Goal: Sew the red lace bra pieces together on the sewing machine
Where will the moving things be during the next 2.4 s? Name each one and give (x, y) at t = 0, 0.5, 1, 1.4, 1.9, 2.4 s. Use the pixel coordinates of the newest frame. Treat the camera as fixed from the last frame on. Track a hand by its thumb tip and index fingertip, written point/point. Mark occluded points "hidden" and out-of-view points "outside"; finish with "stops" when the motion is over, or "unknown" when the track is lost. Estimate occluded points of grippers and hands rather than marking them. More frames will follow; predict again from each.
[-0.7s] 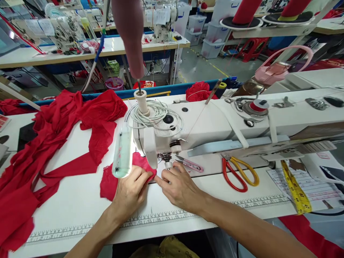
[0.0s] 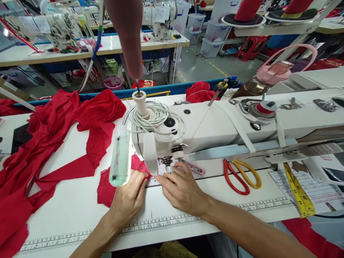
left hand: (143, 178)/(148, 179) (145, 182)/(155, 179) (143, 182)/(155, 178) (140, 185)/(154, 177) stops

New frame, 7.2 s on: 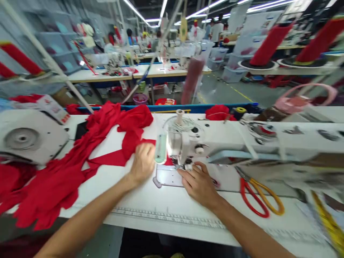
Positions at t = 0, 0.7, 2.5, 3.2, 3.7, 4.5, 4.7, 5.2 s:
long red bra band strip: hidden (119, 152) hidden (163, 198) (166, 209) (161, 220) stops
left hand: (155, 161)/(157, 160) (119, 129)/(115, 127) unknown
right hand: (184, 173)/(177, 171) (183, 174)/(175, 173) outside (221, 212)/(234, 221) (181, 221)/(175, 216) (173, 226)/(166, 218) (173, 226)/(168, 218) (170, 227)/(164, 217)

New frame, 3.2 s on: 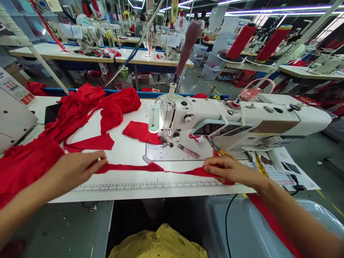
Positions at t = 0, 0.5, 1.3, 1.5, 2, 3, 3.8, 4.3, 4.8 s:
long red bra band strip: (155, 168) (158, 177) (153, 187) (155, 188) (153, 188) (152, 186) (151, 184) (154, 179) (153, 181)
left hand: (109, 164)/(104, 170) (156, 187)/(159, 180) (154, 199)/(155, 189) (154, 198)/(155, 188) (151, 201)/(153, 189) (146, 199)/(153, 190) (146, 185)/(143, 188) (153, 170)/(153, 176) (155, 172)/(151, 161)
right hand: (203, 169)/(210, 176) (171, 184)/(166, 181) (164, 191)/(158, 185) (164, 191)/(159, 185) (161, 192)/(155, 185) (162, 191)/(156, 183) (156, 183)/(153, 169) (158, 178)/(156, 179) (152, 179)/(154, 176)

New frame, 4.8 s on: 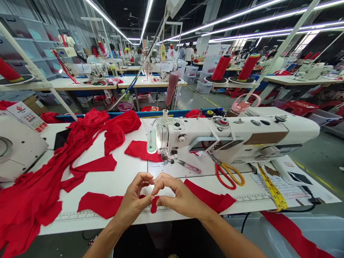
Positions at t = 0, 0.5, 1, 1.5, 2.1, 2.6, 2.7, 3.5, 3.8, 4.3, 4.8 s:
long red bra band strip: (154, 203) (145, 195) (145, 195) (147, 195) (150, 196) (159, 186) (161, 183) (160, 176) (159, 174) (157, 174) (157, 178)
pink thread snips: (190, 167) (190, 167) (190, 167) (190, 167) (190, 167) (190, 167) (190, 167) (190, 167) (185, 169) (175, 173) (164, 178)
left hand: (156, 192)/(152, 181) (146, 189)/(147, 197) (144, 187)/(145, 191) (147, 190)/(147, 193) (149, 189)/(151, 191) (160, 180)/(160, 180) (162, 179)/(161, 182) (161, 170)/(158, 177) (157, 167)/(154, 175) (157, 167)/(154, 174) (160, 170)/(158, 176)
right hand: (152, 200)/(155, 197) (147, 194)/(147, 190) (150, 193)/(150, 189) (148, 193)/(148, 193) (148, 186)/(151, 191) (163, 184)/(162, 186) (166, 181)/(165, 185) (165, 172)/(165, 177) (181, 165)/(179, 161) (189, 163)/(184, 163) (162, 176)/(163, 178)

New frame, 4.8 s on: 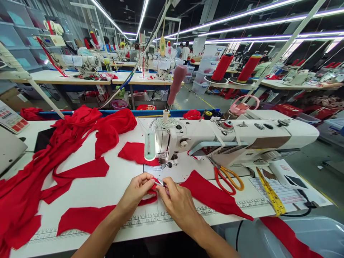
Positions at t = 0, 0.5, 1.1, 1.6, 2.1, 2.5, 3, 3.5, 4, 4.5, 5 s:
long red bra band strip: (154, 186) (156, 186) (156, 187) (159, 185) (158, 187) (158, 187) (157, 188) (158, 189) (158, 194) (157, 195) (157, 191)
pink thread snips: (162, 186) (164, 183) (164, 183) (171, 177) (171, 180) (172, 181) (166, 185) (170, 183) stops
left hand: (158, 178)/(156, 183) (159, 178)/(157, 183) (159, 178)/(157, 184) (161, 179)/(157, 185) (162, 181)/(159, 187) (160, 179)/(156, 185) (159, 178)/(157, 185) (162, 182)/(159, 186) (162, 186)/(158, 191) (157, 189)/(155, 191) (159, 181)/(155, 187)
right hand: (160, 184)/(161, 185) (161, 182)/(162, 184) (161, 182)/(162, 184) (166, 178)/(166, 181) (162, 179)/(163, 186) (163, 179)/(165, 184) (162, 186)/(166, 192) (161, 184)/(163, 186) (161, 189)/(165, 193) (160, 191)/(164, 195) (160, 188)/(161, 192)

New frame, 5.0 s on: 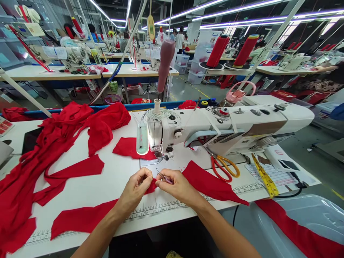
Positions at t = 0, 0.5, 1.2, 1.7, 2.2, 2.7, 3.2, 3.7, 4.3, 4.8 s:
long red bra band strip: (153, 185) (156, 181) (158, 184) (163, 176) (162, 179) (155, 186) (155, 190) (155, 189) (147, 186) (154, 178)
pink thread snips: (166, 178) (169, 178) (172, 188) (181, 179) (182, 168) (165, 179) (166, 180) (166, 180) (163, 188) (172, 192)
left hand: (155, 175)/(151, 181) (154, 180)/(154, 184) (151, 184)/(159, 186) (152, 180)/(155, 187) (154, 179)/(150, 184) (156, 182)/(154, 176) (157, 178)/(154, 187) (156, 182)/(153, 188) (143, 174)/(143, 180) (147, 169)/(154, 172)
right hand: (156, 182)/(158, 185) (162, 179)/(163, 181) (165, 190)/(161, 189) (171, 176)/(174, 179) (185, 168)/(184, 167) (156, 184)/(152, 178) (159, 186)/(156, 180) (159, 186)/(155, 178) (151, 189)/(159, 195) (166, 196)/(177, 198)

